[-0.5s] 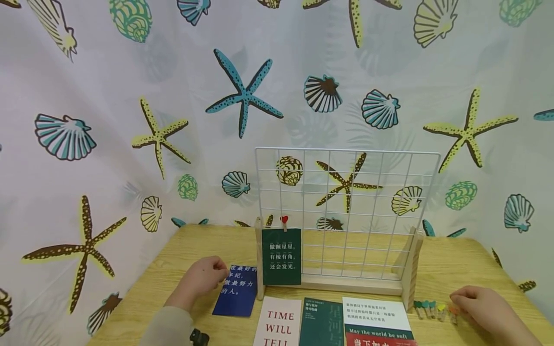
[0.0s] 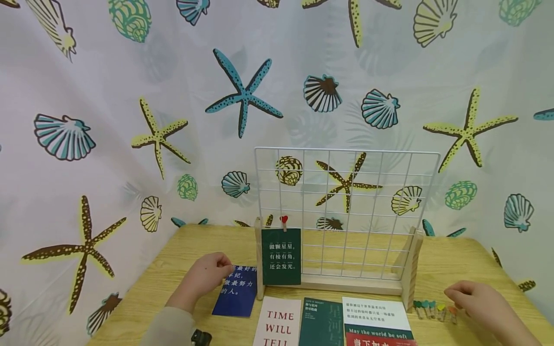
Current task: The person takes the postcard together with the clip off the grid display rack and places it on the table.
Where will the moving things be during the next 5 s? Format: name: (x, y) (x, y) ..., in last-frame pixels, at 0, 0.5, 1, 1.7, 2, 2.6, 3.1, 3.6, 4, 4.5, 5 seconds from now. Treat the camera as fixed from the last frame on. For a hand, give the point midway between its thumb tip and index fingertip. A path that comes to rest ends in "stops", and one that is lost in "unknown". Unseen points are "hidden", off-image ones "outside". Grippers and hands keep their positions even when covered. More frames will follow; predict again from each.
wooden clip with red heart: (284, 222) (284, 222) (284, 222) (284, 222) (284, 222) (284, 222) (285, 220) (287, 220) (294, 220) stops
left hand: (223, 258) (228, 256) (236, 257) (245, 255) (247, 252) (249, 249) (251, 249) (253, 247) (256, 248) (261, 231) (260, 227)
right hand: (411, 278) (401, 276) (377, 269) (320, 239) (294, 228) (270, 214) (267, 215) (271, 217) (281, 218) (285, 217) (284, 216)

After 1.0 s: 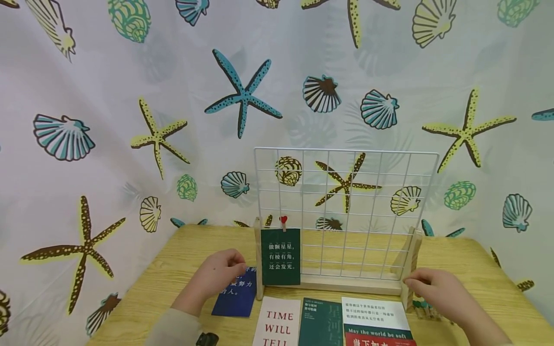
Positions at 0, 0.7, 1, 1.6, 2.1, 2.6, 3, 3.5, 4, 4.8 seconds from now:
wooden clip with red heart: (283, 222) (283, 222) (283, 222) (283, 222) (284, 220) (286, 220) (294, 221) stops
left hand: (235, 257) (244, 255) (247, 253) (249, 249) (251, 249) (252, 247) (255, 248) (260, 231) (260, 227) (262, 226)
right hand: (376, 269) (320, 239) (294, 228) (270, 215) (267, 215) (271, 217) (280, 218) (284, 217) stops

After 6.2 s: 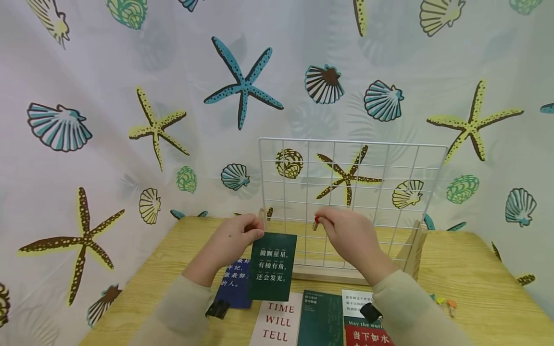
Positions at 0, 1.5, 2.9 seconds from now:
dark green postcard with three lines of white text: (272, 267) (221, 270) (200, 280)
wooden clip with red heart: (316, 223) (394, 252) (463, 292)
left hand: (250, 227) (206, 226) (186, 239)
right hand: (298, 214) (368, 239) (427, 274)

